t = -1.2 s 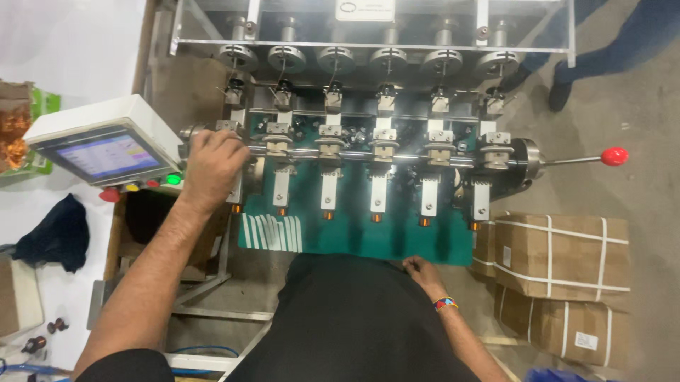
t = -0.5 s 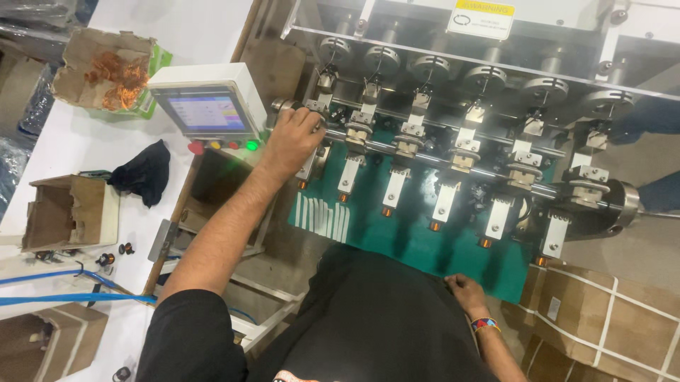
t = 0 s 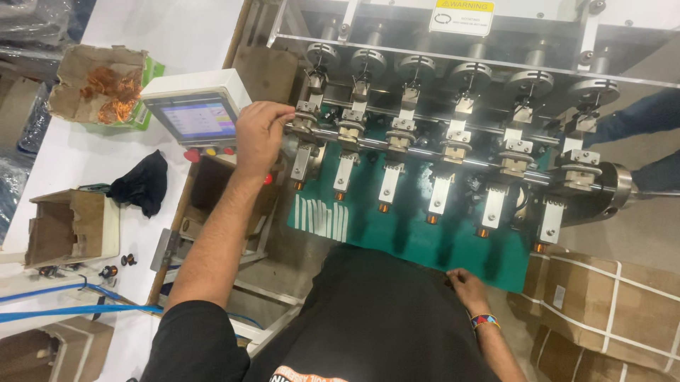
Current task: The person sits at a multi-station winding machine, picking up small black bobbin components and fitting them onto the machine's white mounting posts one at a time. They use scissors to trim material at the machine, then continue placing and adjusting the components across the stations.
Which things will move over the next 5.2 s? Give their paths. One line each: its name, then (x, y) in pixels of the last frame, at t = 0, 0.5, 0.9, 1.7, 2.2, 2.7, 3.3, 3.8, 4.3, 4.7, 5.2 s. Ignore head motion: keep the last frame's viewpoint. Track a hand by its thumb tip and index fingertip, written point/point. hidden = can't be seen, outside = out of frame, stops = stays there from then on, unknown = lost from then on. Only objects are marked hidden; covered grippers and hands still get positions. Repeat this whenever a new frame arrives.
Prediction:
black cloth: (142, 184) (142, 184) (142, 184) (142, 184) (142, 184) (142, 182) (255, 226) (257, 214) (277, 210) (257, 221) (161, 168)
left hand: (293, 120)/(294, 115) (307, 132)/(317, 129) (312, 196)/(318, 194) (327, 188)/(333, 190) (116, 128)/(72, 120) (137, 178)/(149, 189) (244, 216)/(249, 195) (239, 179)/(261, 181) (265, 228)/(276, 195) (261, 225)/(265, 207) (158, 168)/(136, 166)
right hand: (444, 264)/(444, 268) (443, 263)/(444, 271) (432, 261)/(431, 262) (434, 284)/(439, 283) (395, 268)/(398, 267) (334, 250)/(336, 239) (248, 218)/(244, 216) (245, 209)/(244, 195) (264, 210)/(259, 212) (248, 220)/(250, 223) (301, 234)/(304, 219)

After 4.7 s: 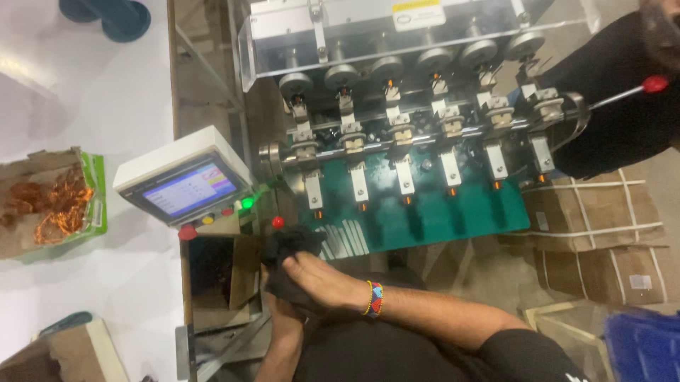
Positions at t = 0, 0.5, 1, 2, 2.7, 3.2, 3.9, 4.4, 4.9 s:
black cloth: (289, 265) (145, 263) (141, 277) stops
left hand: (296, 267)/(289, 249) (145, 264)/(117, 272) (314, 255)/(309, 257) (318, 267)/(311, 266) (308, 185)/(305, 183) (312, 195)/(309, 194) (388, 183)/(382, 181) (400, 184)/(394, 185) (400, 192)/(395, 193)
right hand: (289, 265)/(285, 270) (337, 258)/(330, 244) (316, 197)/(317, 196) (319, 203)/(318, 203) (359, 259)/(359, 253) (399, 258)/(400, 253) (457, 179)/(460, 178) (507, 170)/(507, 170) (548, 159)/(549, 157)

